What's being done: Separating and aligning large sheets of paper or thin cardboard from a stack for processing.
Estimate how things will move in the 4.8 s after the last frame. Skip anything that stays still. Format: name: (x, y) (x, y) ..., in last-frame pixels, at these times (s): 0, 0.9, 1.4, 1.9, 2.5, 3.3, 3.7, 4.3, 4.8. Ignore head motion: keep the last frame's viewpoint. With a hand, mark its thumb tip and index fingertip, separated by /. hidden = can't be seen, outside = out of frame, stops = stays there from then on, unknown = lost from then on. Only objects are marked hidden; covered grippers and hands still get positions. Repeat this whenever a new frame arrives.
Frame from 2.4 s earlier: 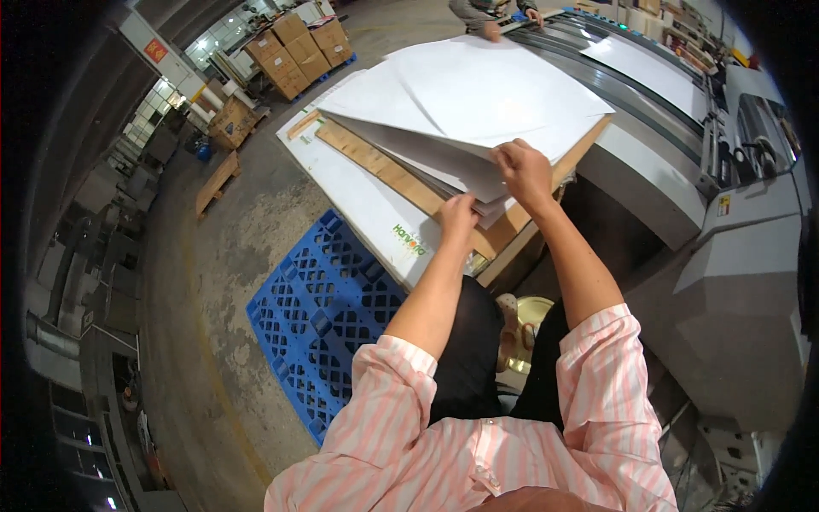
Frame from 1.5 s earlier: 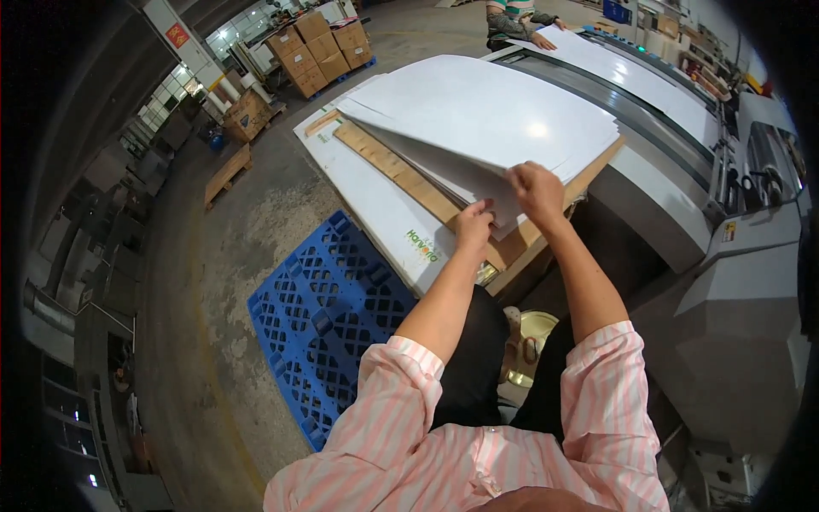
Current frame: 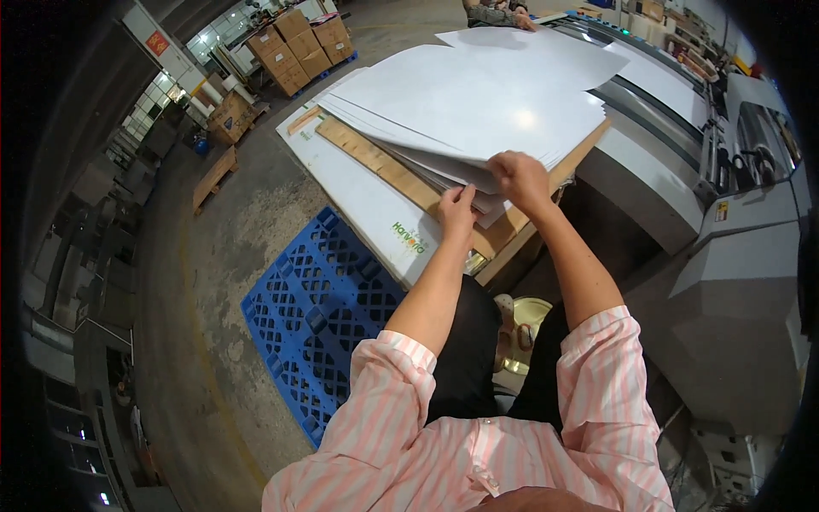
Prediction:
left hand: (468, 189)/(469, 188) (468, 193)/(462, 178) (467, 187)/(469, 188) (473, 196)/(481, 199) (475, 196)/(482, 199) (474, 198)/(475, 188) (453, 188)/(465, 189) (470, 189)/(467, 187) (476, 196)/(482, 200)
right hand: (495, 167)/(498, 169) (488, 182)/(490, 181) (492, 176)/(493, 176) (500, 153)/(504, 155) (486, 189)/(495, 190) (493, 194)/(494, 192) (478, 199)/(492, 194) (490, 181)/(498, 180) (496, 151)/(503, 156)

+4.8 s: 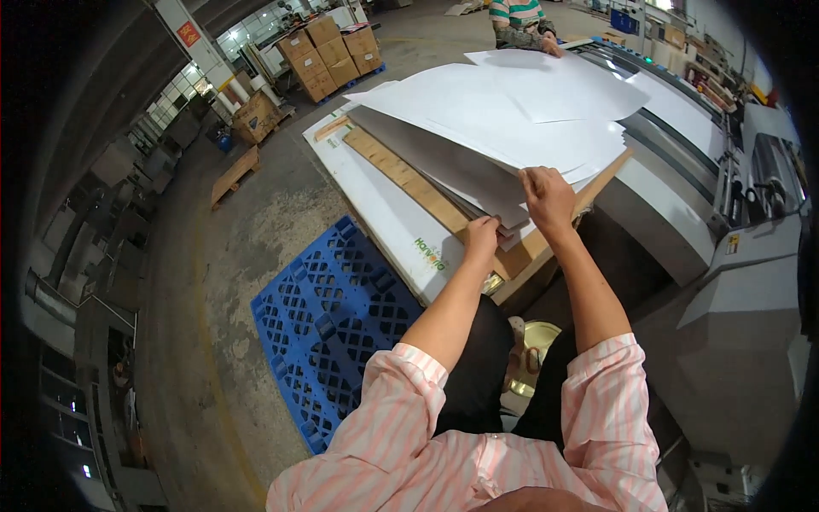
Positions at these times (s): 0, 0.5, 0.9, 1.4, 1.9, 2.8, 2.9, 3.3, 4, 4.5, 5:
left hand: (498, 217)/(504, 221) (492, 212)/(501, 214) (492, 213)/(488, 197) (494, 211)/(496, 211) (497, 217)/(503, 221) (492, 210)/(494, 197) (494, 212)/(494, 197) (499, 204)/(486, 198) (495, 216)/(502, 220) (500, 222)/(505, 224) (492, 218)/(494, 222)
right hand: (522, 174)/(528, 180) (506, 215)/(511, 212) (516, 199)/(516, 198) (514, 198)/(516, 198) (517, 184)/(521, 187) (511, 206)/(513, 203) (514, 204)/(515, 201) (520, 196)/(519, 193) (522, 182)/(524, 185) (514, 216)/(517, 216) (518, 222)/(525, 224)

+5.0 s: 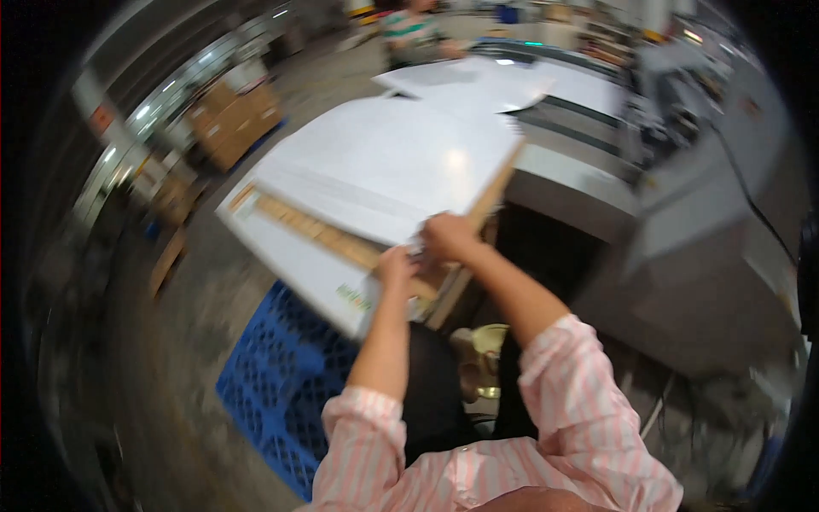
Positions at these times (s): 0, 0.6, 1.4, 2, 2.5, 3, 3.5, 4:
bunch of large white sheets: (390, 166) (402, 166) (406, 159) (404, 160) (382, 166) (403, 160) (408, 162) (400, 161)
left hand: (405, 247)/(407, 250) (393, 238)/(397, 243) (396, 231)/(398, 235) (404, 230)/(406, 234) (387, 234)/(389, 237) stops
right hand: (429, 244)/(437, 243) (496, 245)/(507, 243) (556, 298)/(565, 290) (571, 299)/(579, 293) (526, 294)/(533, 291) (530, 301)/(538, 300) stops

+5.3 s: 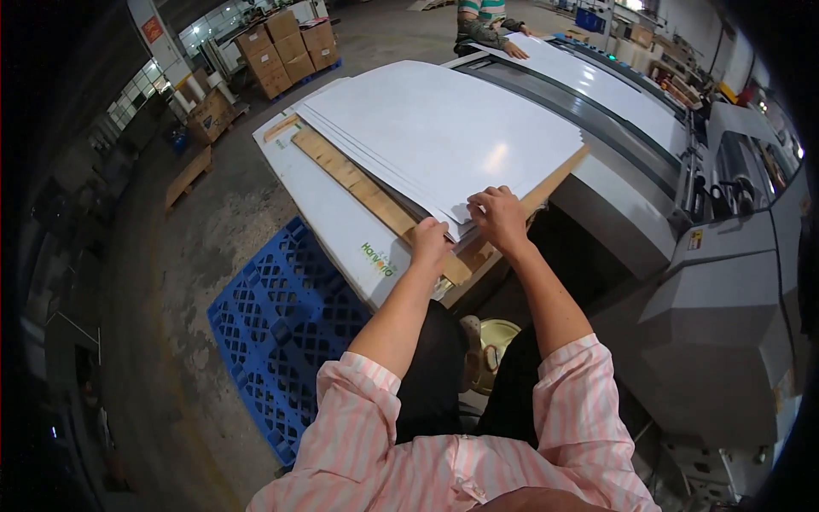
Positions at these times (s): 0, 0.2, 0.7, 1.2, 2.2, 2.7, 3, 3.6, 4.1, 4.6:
bunch of large white sheets: (448, 138) (447, 139) (437, 134) (441, 132) (442, 125) (440, 131) (441, 133) (436, 135) (437, 128) (428, 128)
left hand: (448, 225)/(448, 224) (450, 227)/(450, 227) (442, 214)/(449, 221) (441, 213)/(422, 206) (449, 220)/(450, 210) (437, 213)/(436, 207) (439, 213)/(443, 207) (443, 212)/(435, 211) (449, 216)/(453, 221) (438, 205)/(443, 204)
right hand: (474, 210)/(475, 203) (467, 218)/(471, 209) (453, 228)/(459, 220) (463, 203)/(465, 201) (474, 189)/(475, 191) (469, 212)/(478, 214) (456, 219)/(471, 217) (467, 213)/(476, 214) (468, 204)/(476, 206) (458, 213)/(460, 208)

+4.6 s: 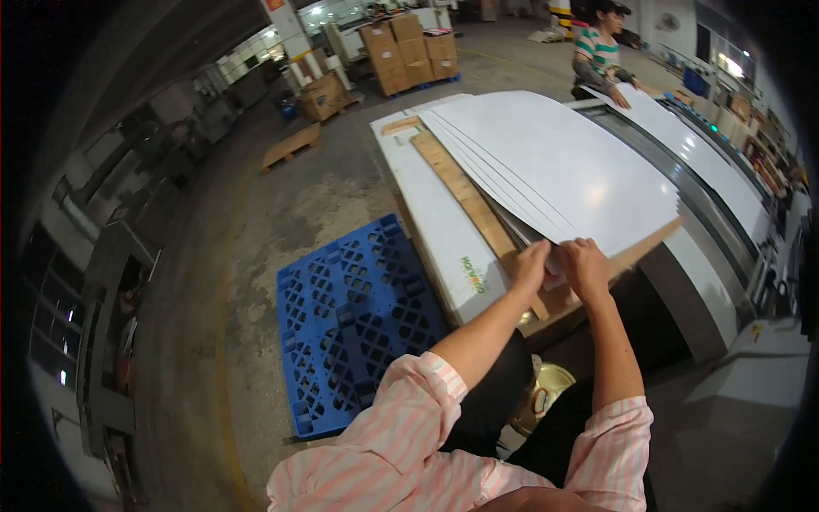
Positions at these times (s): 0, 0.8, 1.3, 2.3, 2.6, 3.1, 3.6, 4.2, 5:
bunch of large white sheets: (553, 170) (560, 178) (566, 181) (562, 173) (560, 175) (568, 167) (564, 180) (561, 178) (566, 171)
left hand: (544, 244)/(549, 244) (544, 251)/(535, 244) (546, 251)/(544, 246) (550, 255)/(554, 262) (550, 254)/(554, 259) (550, 263)/(552, 255) (548, 257)/(541, 246) (543, 250)/(545, 249) (545, 258)/(546, 255)
right hand: (561, 256)/(564, 252) (566, 254)/(574, 262) (560, 255)/(568, 256) (569, 251)/(574, 253) (563, 258)/(566, 256) (585, 232)/(588, 234) (566, 261)/(571, 265) (559, 258)/(567, 263) (583, 233)/(588, 237)

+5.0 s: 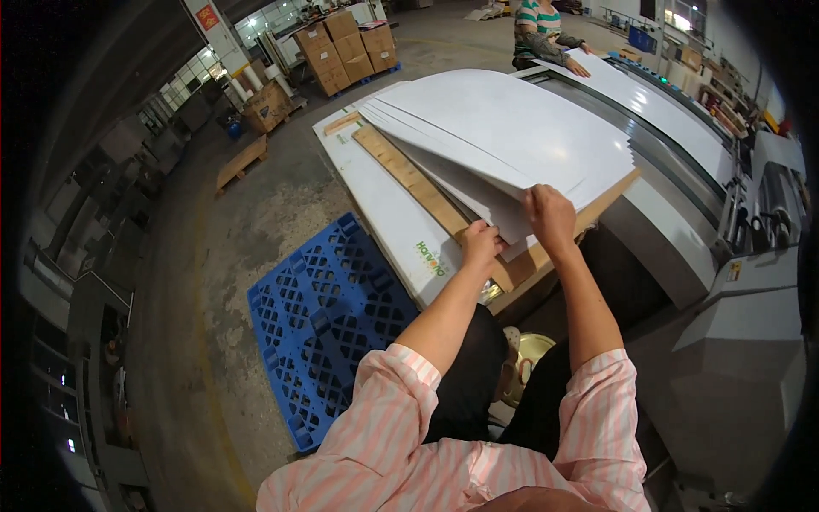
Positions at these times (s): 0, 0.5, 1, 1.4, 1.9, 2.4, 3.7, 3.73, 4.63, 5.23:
bunch of large white sheets: (502, 136) (500, 143) (500, 145) (500, 141) (498, 139) (501, 142) (498, 141) (493, 140) (484, 136) (492, 142)
left hand: (496, 228)/(497, 224) (496, 228)/(498, 223) (496, 217)/(496, 211) (497, 221)/(499, 218) (502, 224)/(500, 222) (501, 223)/(502, 221) (498, 217)/(489, 210) (499, 217)/(482, 209) (506, 217)/(512, 227) (498, 217)/(506, 223)
right hand: (530, 195)/(535, 199) (511, 227)/(519, 228) (513, 214)/(523, 217) (516, 209)/(526, 209) (524, 211)/(529, 215) (522, 223)/(525, 225) (518, 209)/(526, 207) (518, 210)/(525, 206) (524, 208)/(523, 201) (524, 222)/(517, 213)

